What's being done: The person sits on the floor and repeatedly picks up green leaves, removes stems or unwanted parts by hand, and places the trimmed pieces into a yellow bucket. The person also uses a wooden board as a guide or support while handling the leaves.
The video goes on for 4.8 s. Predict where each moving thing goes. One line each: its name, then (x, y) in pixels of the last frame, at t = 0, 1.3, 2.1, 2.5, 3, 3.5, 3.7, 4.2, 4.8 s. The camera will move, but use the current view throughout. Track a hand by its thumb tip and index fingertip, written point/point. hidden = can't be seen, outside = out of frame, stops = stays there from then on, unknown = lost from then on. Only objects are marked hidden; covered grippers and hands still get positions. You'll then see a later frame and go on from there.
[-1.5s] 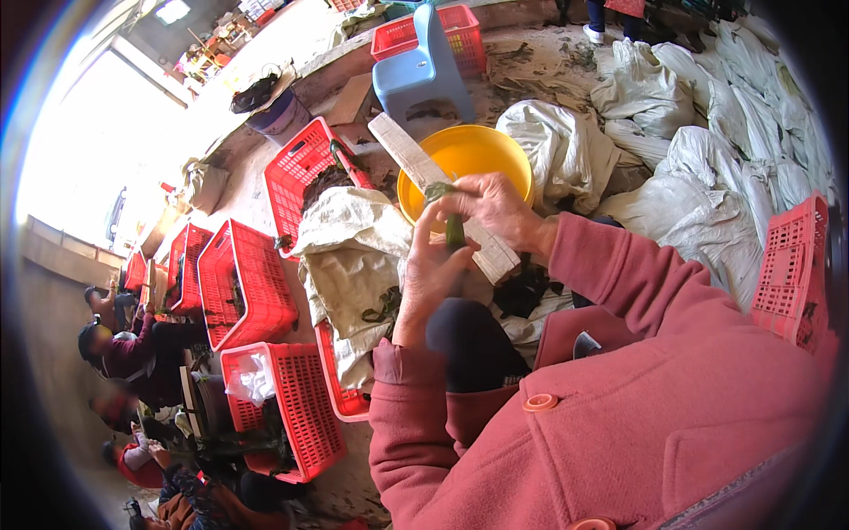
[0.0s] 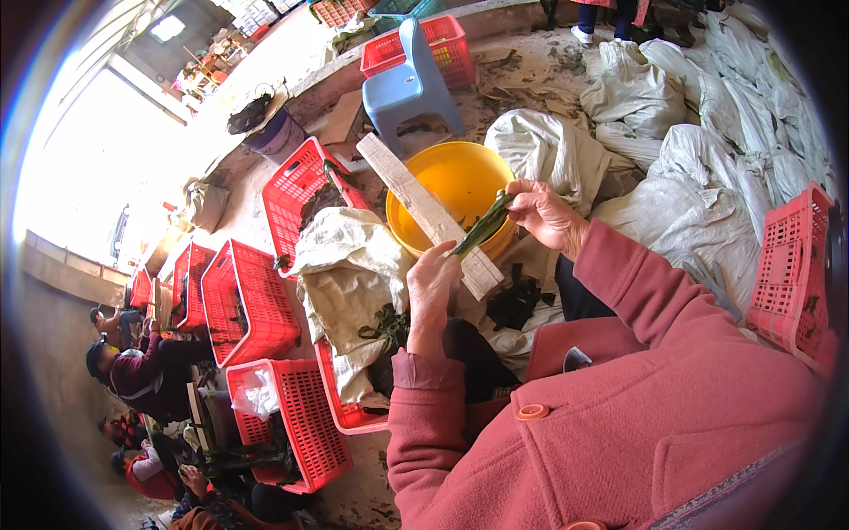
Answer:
green leaf strip: (483, 227) (467, 259) (466, 265) (474, 257) (461, 252) (467, 259) (491, 191) hidden hidden
green leaf strip: hidden hidden hidden hidden hidden hidden hidden (371, 316) (410, 284)
left hand: (456, 256)/(454, 242) (471, 270)/(449, 239) (455, 261)/(453, 251) (464, 258)/(461, 246) (447, 256)/(443, 250) (431, 277)/(431, 274) (399, 322)/(384, 328) (350, 310)/(356, 306) (386, 323)/(390, 318)
right hand: (513, 201)/(507, 191) (455, 241)/(461, 236) (470, 253)/(461, 252) (472, 243)/(468, 245) (481, 258)/(480, 240) (476, 267)/(477, 263) (483, 205)/(487, 188) (422, 262)/(416, 249) (422, 249)/(424, 259)

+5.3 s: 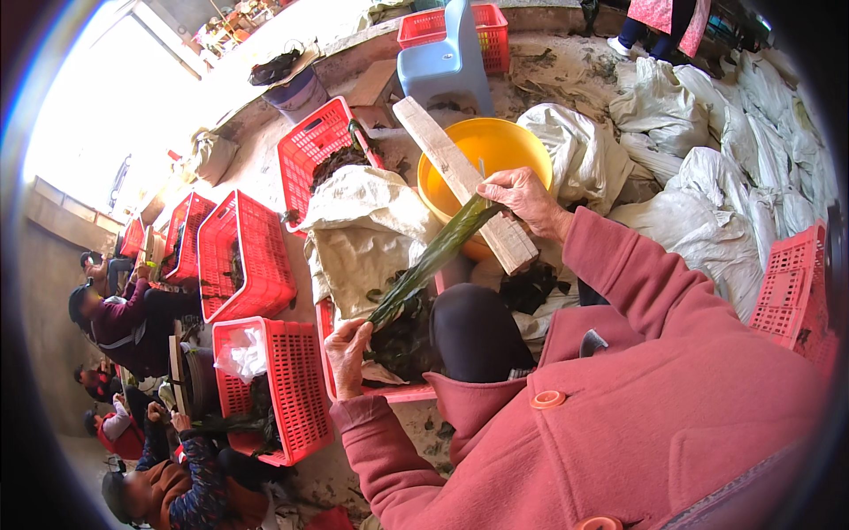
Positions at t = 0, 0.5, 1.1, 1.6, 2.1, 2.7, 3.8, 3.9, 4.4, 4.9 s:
green leaf strip: (435, 257) (476, 221) (501, 214) (510, 204) (504, 206) (518, 178) (488, 222) (498, 229) (501, 228) (503, 243)
left hand: (369, 325)/(368, 321) (477, 240)/(467, 223) (483, 210)/(484, 207) (494, 193)/(491, 186) (483, 192)/(481, 192) (514, 201)/(505, 192) (450, 218)/(448, 206) (452, 215)/(450, 205) (510, 242)/(499, 221) (490, 228)/(488, 221)
right hand: (480, 190)/(478, 198) (481, 224)/(474, 212) (519, 181)/(514, 184) (525, 186)/(519, 178) (527, 177)/(525, 176) (527, 179)/(515, 180) (520, 232)/(512, 232) (517, 236)/(511, 239) (488, 209)/(484, 212) (502, 218)/(498, 226)

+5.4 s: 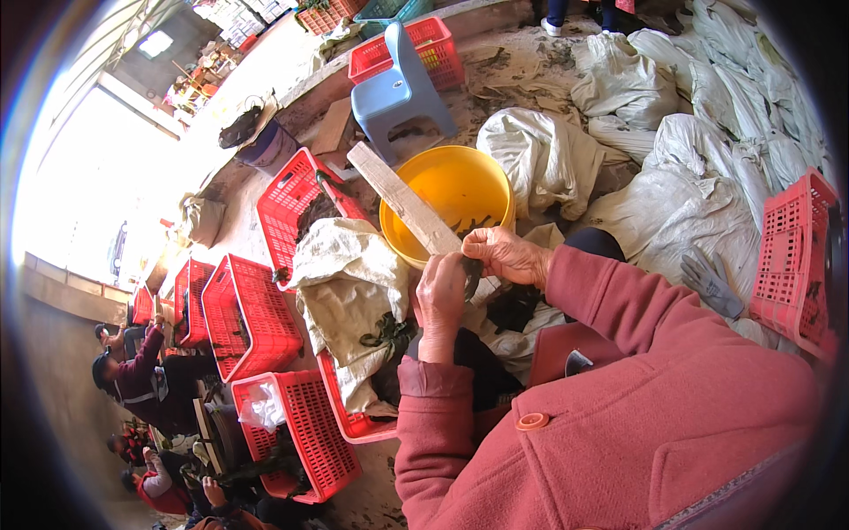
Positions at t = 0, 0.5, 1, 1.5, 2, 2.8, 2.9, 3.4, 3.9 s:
green leaf strip: (471, 270) (456, 266) (472, 234) (444, 212) (484, 173) hidden hidden hidden hidden
green leaf strip: hidden hidden hidden hidden hidden (437, 262) (432, 256) (417, 269) (449, 259)
left hand: (459, 266)/(458, 254) (431, 261)/(428, 253) (454, 265)/(459, 277) (420, 232)/(424, 240) (393, 247)/(391, 256) (440, 282)/(428, 264) (427, 293)/(425, 282) (377, 293)/(382, 287) (447, 280)/(437, 268)
right hand: (466, 242)/(461, 248) (469, 281)/(463, 280) (474, 210)/(471, 208) (449, 187)/(451, 182) (478, 168)/(479, 164) (430, 246)/(426, 242) (432, 226)/(425, 228) (454, 258)/(438, 255) (447, 240)/(446, 236)

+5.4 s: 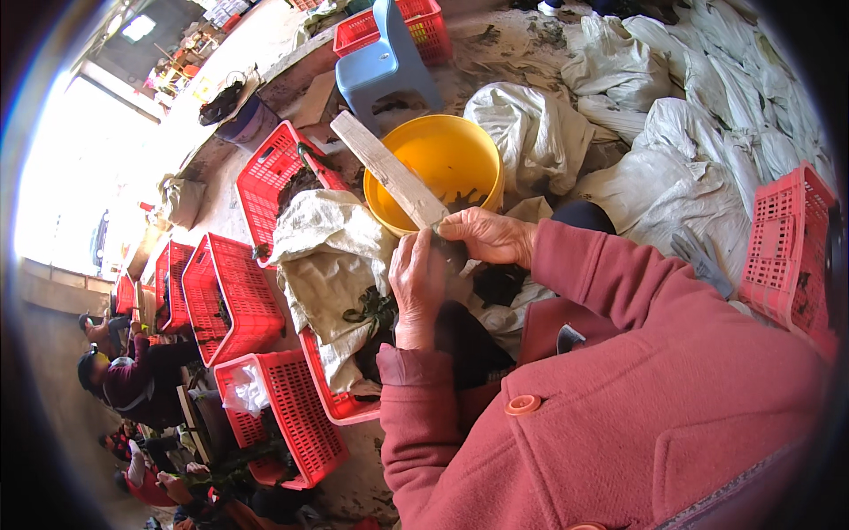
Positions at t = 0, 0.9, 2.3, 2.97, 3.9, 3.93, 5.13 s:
green leaf strip: (447, 248) (428, 241) (442, 176) (450, 157) hidden hidden hidden
green leaf strip: hidden hidden hidden hidden (425, 201) (427, 201) (436, 249)
left hand: (433, 250)/(429, 230) (409, 238)/(413, 222) (422, 195)/(423, 197) (390, 207)/(391, 196) (400, 267)/(390, 256) (407, 264)/(402, 257) (434, 250)/(429, 242)
right hand: (442, 227)/(426, 232) (439, 234)/(427, 226) (462, 136)/(454, 149) (452, 154)/(452, 144) (438, 149)/(427, 158) (438, 152)/(427, 162) (444, 239)/(441, 240)

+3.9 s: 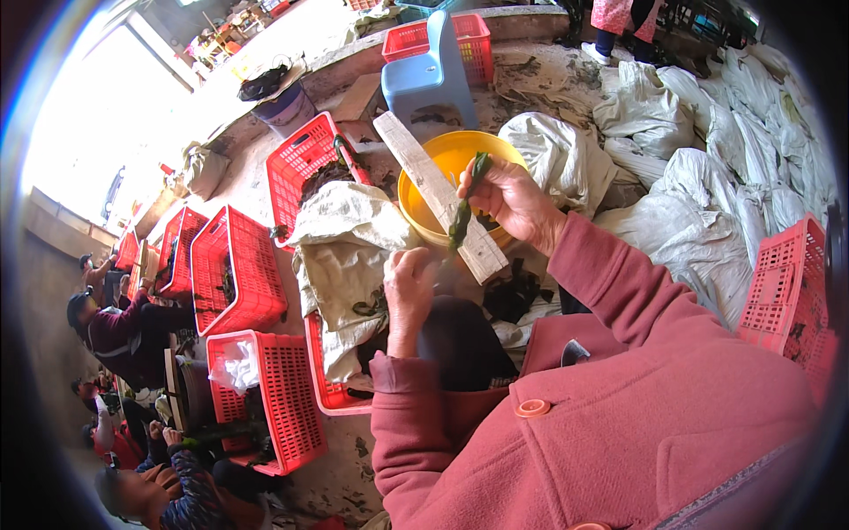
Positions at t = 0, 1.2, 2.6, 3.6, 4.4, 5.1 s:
green leaf strip: (467, 201) (463, 251) (465, 259) (490, 214) (500, 183) (483, 210)
left hand: (433, 260)/(429, 254) (462, 252)/(458, 244) (441, 245)/(435, 227) (474, 246)/(474, 240) (444, 228)/(437, 231) (482, 222)/(485, 226)
right hand: (484, 159)/(474, 167) (471, 244)/(468, 245) (488, 273)/(474, 265) (497, 182)/(482, 201) (512, 157)/(498, 164) (493, 188)/(480, 201)

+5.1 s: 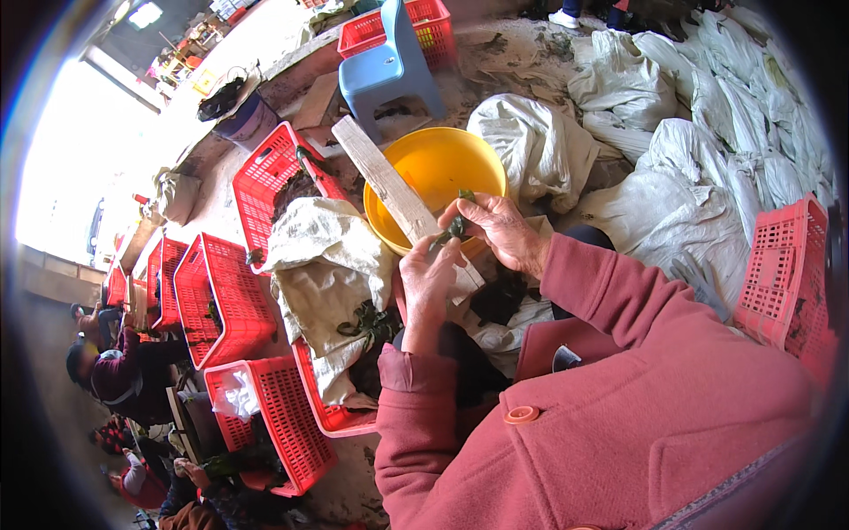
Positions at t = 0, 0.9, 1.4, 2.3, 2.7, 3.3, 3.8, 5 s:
green leaf strip: (454, 227) (441, 246) (449, 251) (454, 254) (448, 253) (473, 262) hidden hidden
left hand: (454, 240)/(458, 243) (436, 248)/(439, 249) (435, 245)/(438, 256) (439, 239)/(444, 248) (435, 238)/(442, 254) (403, 239)/(427, 232) (444, 245)/(446, 222) (410, 272)/(400, 266)
right hand: (463, 200)/(449, 217) (458, 259)/(453, 239) (454, 263)/(456, 244) (452, 267)/(468, 254) (453, 265)/(453, 247) (489, 267)/(482, 256) (459, 256)/(452, 251) (510, 211)/(504, 192)

